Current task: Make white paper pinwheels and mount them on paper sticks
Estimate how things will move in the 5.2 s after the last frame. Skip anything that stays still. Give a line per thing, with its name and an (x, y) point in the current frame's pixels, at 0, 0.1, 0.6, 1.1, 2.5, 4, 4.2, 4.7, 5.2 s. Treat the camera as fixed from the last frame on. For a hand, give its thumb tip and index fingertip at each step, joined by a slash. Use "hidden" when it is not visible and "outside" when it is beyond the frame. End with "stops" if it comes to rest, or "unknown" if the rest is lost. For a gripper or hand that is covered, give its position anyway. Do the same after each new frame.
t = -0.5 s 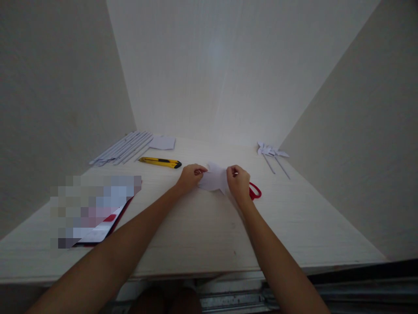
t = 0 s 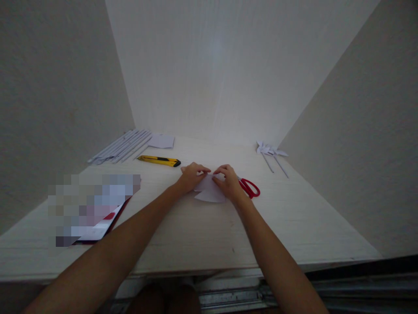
left hand: (206, 173)/(210, 172) (205, 171)/(210, 168) (203, 179)/(212, 185) (208, 182)/(211, 184) stops
right hand: (214, 178)/(212, 174) (216, 177)/(215, 175) (218, 177)/(216, 177) (218, 181)/(213, 182) (218, 179)/(213, 180) (217, 182)/(211, 183) (217, 182)/(211, 183) (217, 180)/(211, 178) (217, 180)/(207, 175)

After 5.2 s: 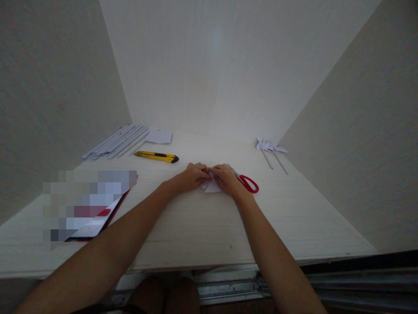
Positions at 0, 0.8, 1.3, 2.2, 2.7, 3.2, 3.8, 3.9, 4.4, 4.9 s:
right hand: (216, 176)/(206, 171) (212, 174)/(206, 173) (214, 173)/(205, 173) (215, 173)/(205, 172) (220, 177)/(214, 174) (216, 174)/(217, 176) stops

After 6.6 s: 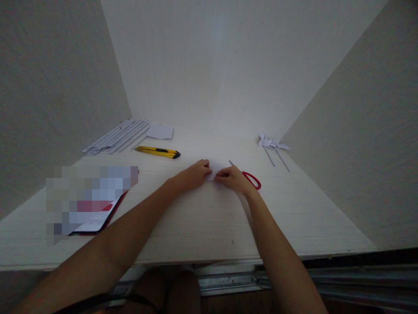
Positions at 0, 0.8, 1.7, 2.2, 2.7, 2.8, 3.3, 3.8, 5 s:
right hand: (216, 179)/(215, 182) (217, 176)/(219, 182) (215, 176)/(218, 179) (213, 176)/(218, 180) (214, 176)/(219, 180) (214, 176)/(219, 180) (215, 174)/(220, 180) (236, 177)/(226, 170) (234, 170)/(233, 172)

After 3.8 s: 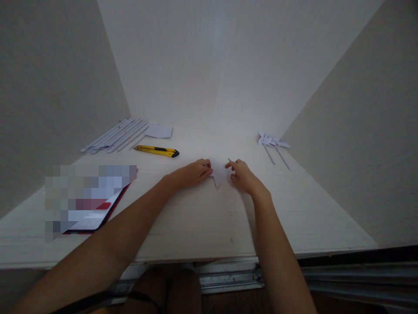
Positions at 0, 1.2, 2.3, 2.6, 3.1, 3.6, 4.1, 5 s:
right hand: (235, 175)/(225, 168) (233, 169)/(232, 171) (220, 168)/(218, 167) (220, 170)/(218, 171) (219, 174)/(215, 172) stops

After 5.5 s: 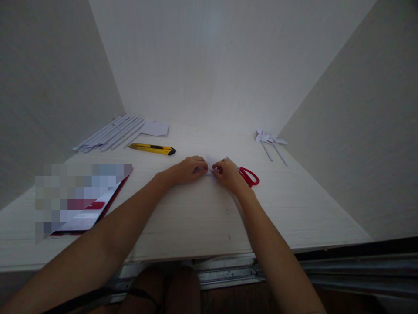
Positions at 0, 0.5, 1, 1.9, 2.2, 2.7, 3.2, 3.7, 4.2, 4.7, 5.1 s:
right hand: (215, 170)/(211, 168) (214, 171)/(211, 169) (214, 171)/(210, 170) (213, 172)/(209, 170) (213, 169)/(210, 171) (218, 159)/(214, 155) (212, 156)/(209, 153) (215, 156)/(210, 154) (216, 160)/(211, 158) (226, 160)/(220, 158) (225, 163)/(221, 161)

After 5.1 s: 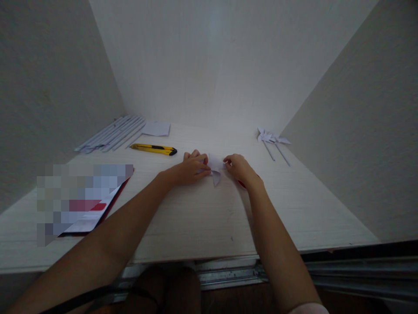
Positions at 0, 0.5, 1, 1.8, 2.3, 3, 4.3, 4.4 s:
right hand: (227, 163)/(223, 161) (226, 164)/(222, 159) (228, 162)/(221, 157) (215, 162)/(208, 154) (216, 160)/(207, 151) (221, 156)/(203, 144) (218, 157)/(214, 155) (218, 158)/(213, 156)

